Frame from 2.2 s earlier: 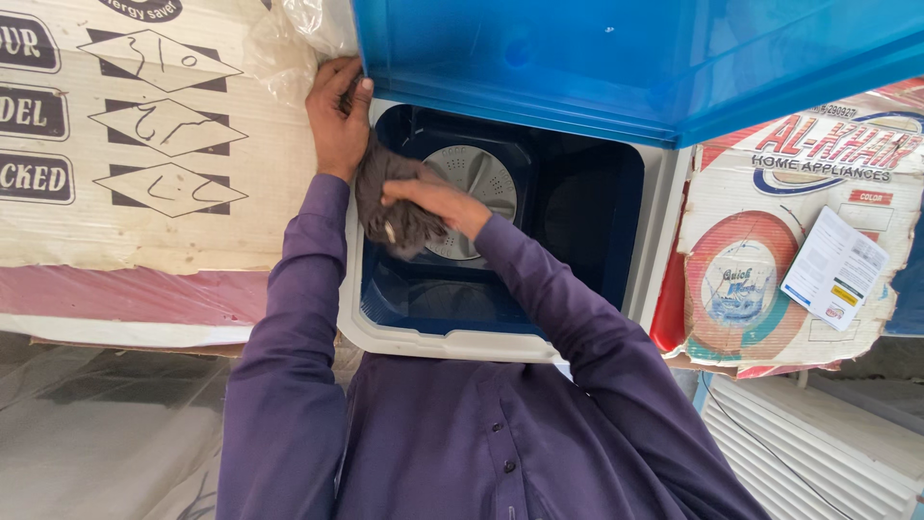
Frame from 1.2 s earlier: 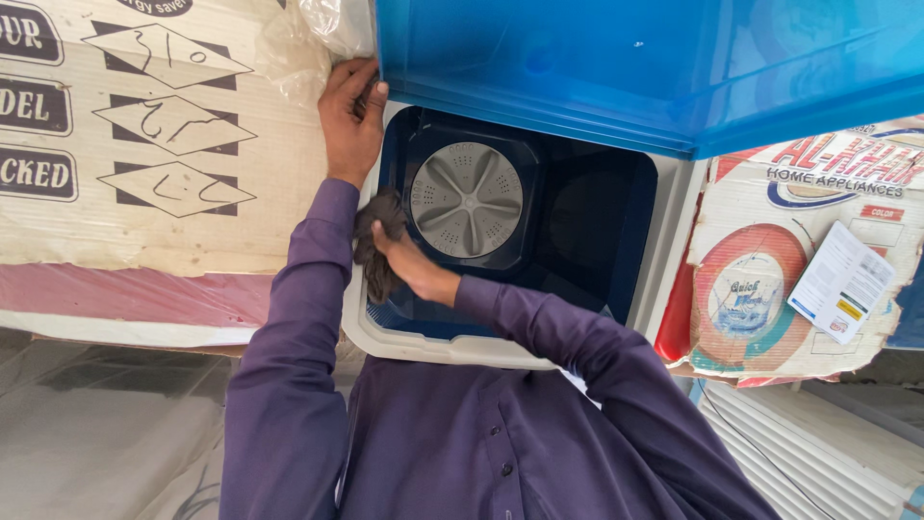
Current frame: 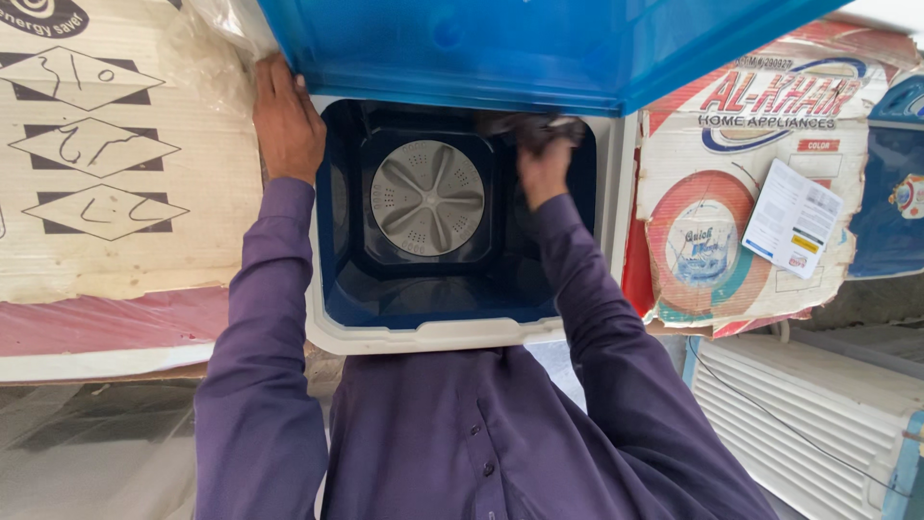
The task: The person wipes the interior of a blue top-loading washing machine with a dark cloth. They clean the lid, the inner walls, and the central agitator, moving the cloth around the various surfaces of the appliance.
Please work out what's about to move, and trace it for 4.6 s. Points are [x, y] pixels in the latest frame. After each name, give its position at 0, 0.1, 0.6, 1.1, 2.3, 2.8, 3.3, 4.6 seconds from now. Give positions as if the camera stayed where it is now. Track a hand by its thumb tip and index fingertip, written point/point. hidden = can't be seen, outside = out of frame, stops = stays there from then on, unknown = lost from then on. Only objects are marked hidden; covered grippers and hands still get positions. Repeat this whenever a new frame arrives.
dark brown cloth: [537, 131] [570, 130] [596, 127] [593, 235] [337, 300] [394, 325] [475, 296] [332, 291]
left hand: [296, 78]/[290, 54] [297, 77]/[282, 44] [309, 87]/[292, 66] [306, 224]/[291, 196] [283, 280]/[283, 259] [292, 275]/[286, 258] [287, 279]/[286, 259] [273, 276]/[279, 248]
right hand: [563, 116]/[549, 106] [595, 119]/[583, 108] [596, 168]/[588, 128] [568, 284]/[569, 283] [340, 309]/[325, 262] [422, 332]/[380, 316] [485, 307]/[456, 281] [363, 313]/[316, 296]

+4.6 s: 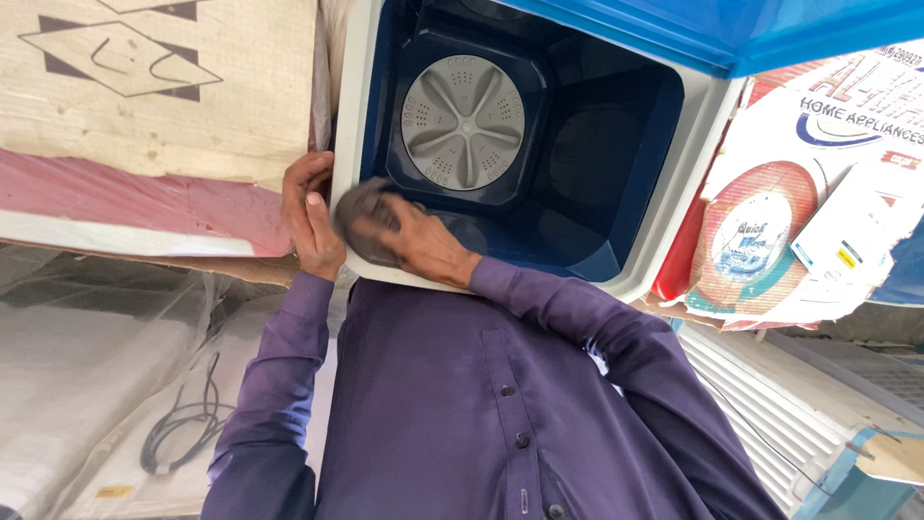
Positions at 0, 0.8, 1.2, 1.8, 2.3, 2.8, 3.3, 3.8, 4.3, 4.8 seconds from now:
dark brown cloth: [365, 220] [360, 205] [363, 137] [401, 231] [380, 73] [396, 26] [389, 26] [384, 188] [396, 41] [396, 184]
left hand: [312, 191]/[321, 158] [309, 176]/[312, 143] [315, 176]/[317, 144] [317, 173]/[321, 144] [323, 174]/[324, 148] [331, 172]/[332, 148] [330, 174]/[329, 151] [346, 175]/[351, 153] [339, 174]/[343, 154] [343, 165]/[345, 144]
right hand: [392, 250]/[349, 222] [407, 240]/[336, 221] [391, 171]/[358, 85] [408, 251]/[411, 230] [371, 149]/[382, 78] [394, 84]/[401, 25] [390, 77]/[398, 4] [386, 233]/[391, 221] [392, 71]/[403, 18] [392, 189]/[389, 165]

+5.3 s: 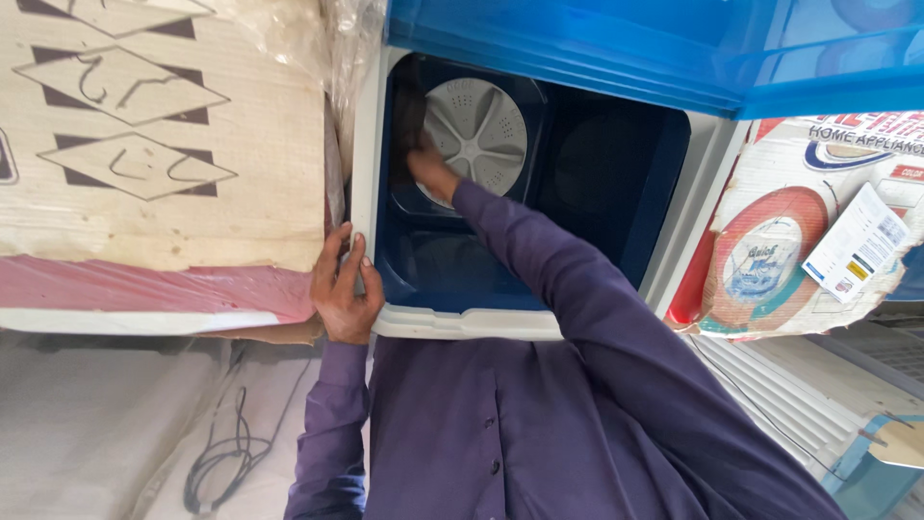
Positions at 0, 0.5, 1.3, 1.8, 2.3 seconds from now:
dark brown cloth: [406, 118] [452, 261] [506, 255] [453, 136] [450, 102]
right hand: [410, 154]/[409, 129] [494, 279]/[479, 272] [529, 275]/[513, 270] [479, 155]/[476, 136] [427, 128]/[428, 106]

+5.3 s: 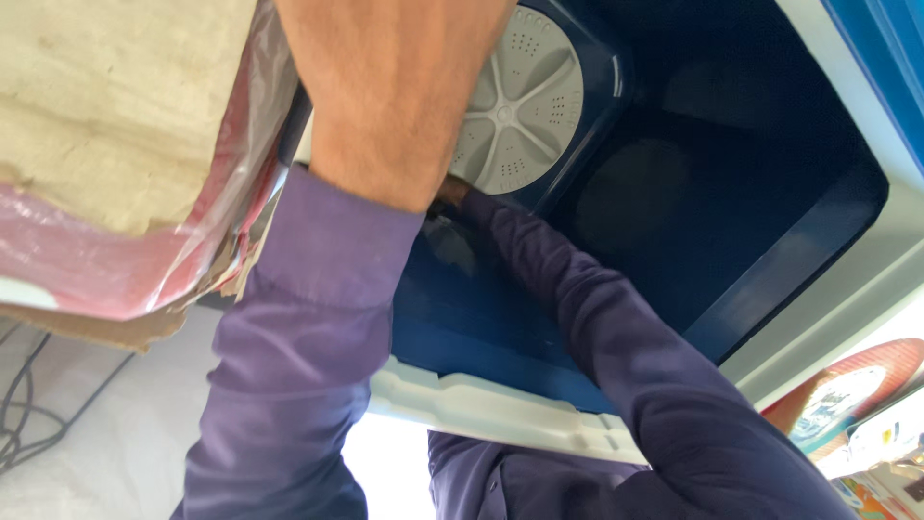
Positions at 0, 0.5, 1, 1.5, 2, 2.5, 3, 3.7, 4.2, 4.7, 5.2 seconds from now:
dark brown cloth: [439, 202] [393, 205] [461, 282] outside outside [622, 489] outside outside [788, 382] [616, 459] [333, 370]
right hand: [380, 170]/[374, 153] [396, 216]/[389, 218] [500, 286]/[476, 267] outside outside outside/[632, 482] outside [910, 341]/outside [752, 414]/[816, 399] [626, 460]/[637, 468] [366, 415]/[358, 357]

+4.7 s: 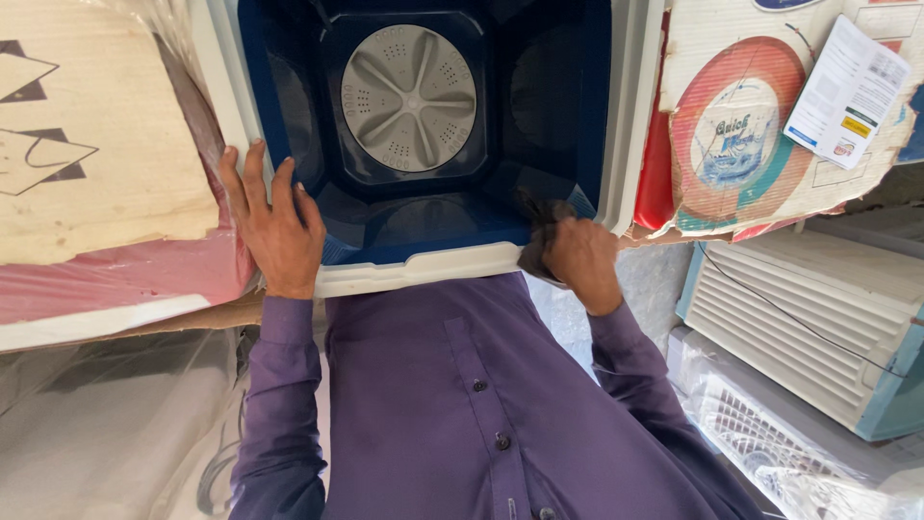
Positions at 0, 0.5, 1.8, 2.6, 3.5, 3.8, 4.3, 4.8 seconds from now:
dark brown cloth: [543, 234] [346, 256] [305, 237] [303, 230] [265, 42] [285, 95] [270, 63] [301, 144]
left hand: [296, 187]/[290, 164] [287, 188]/[286, 163] [207, 221]/[232, 161] [204, 206]/[224, 154] [219, 194]/[229, 152] [222, 194]/[234, 154] [221, 191]/[234, 154] [215, 191]/[227, 150]
right hand: [544, 229]/[561, 231] [372, 267]/[355, 248] [357, 262]/[336, 259] [337, 263]/[321, 255] [271, 80]/[244, 19] [262, 96]/[260, 18] [279, 29]/[267, 46] [286, 138]/[284, 94]

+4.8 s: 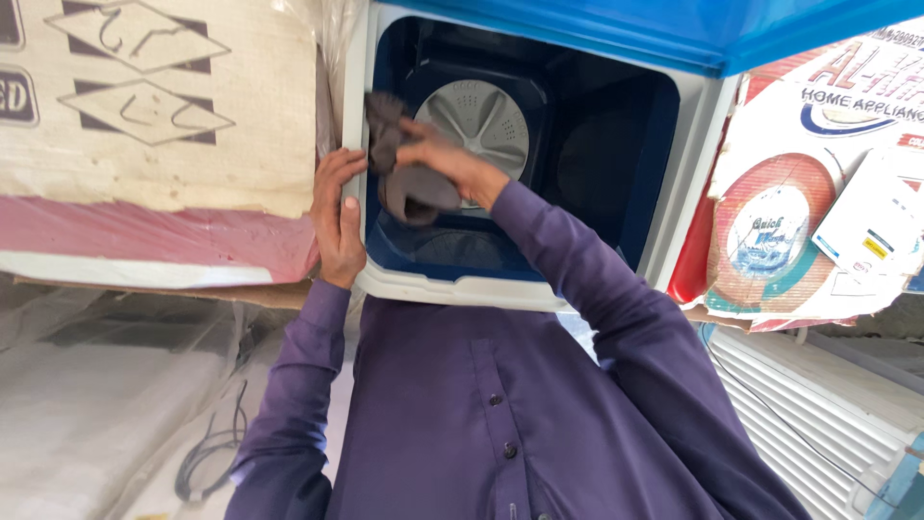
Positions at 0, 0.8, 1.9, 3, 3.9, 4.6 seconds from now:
dark brown cloth: [401, 166] [430, 280] [634, 247] [616, 175] [633, 198] [649, 85]
left hand: [351, 195]/[364, 163] [348, 202]/[362, 174] [369, 190]/[381, 171] [373, 186]/[385, 176] [378, 184]/[390, 181] [380, 178]/[392, 174]
right hand: [396, 159]/[396, 121] [425, 288]/[412, 270] [642, 268]/[651, 265] [588, 189]/[636, 174] [636, 228]/[646, 214] [650, 93]/[677, 79]

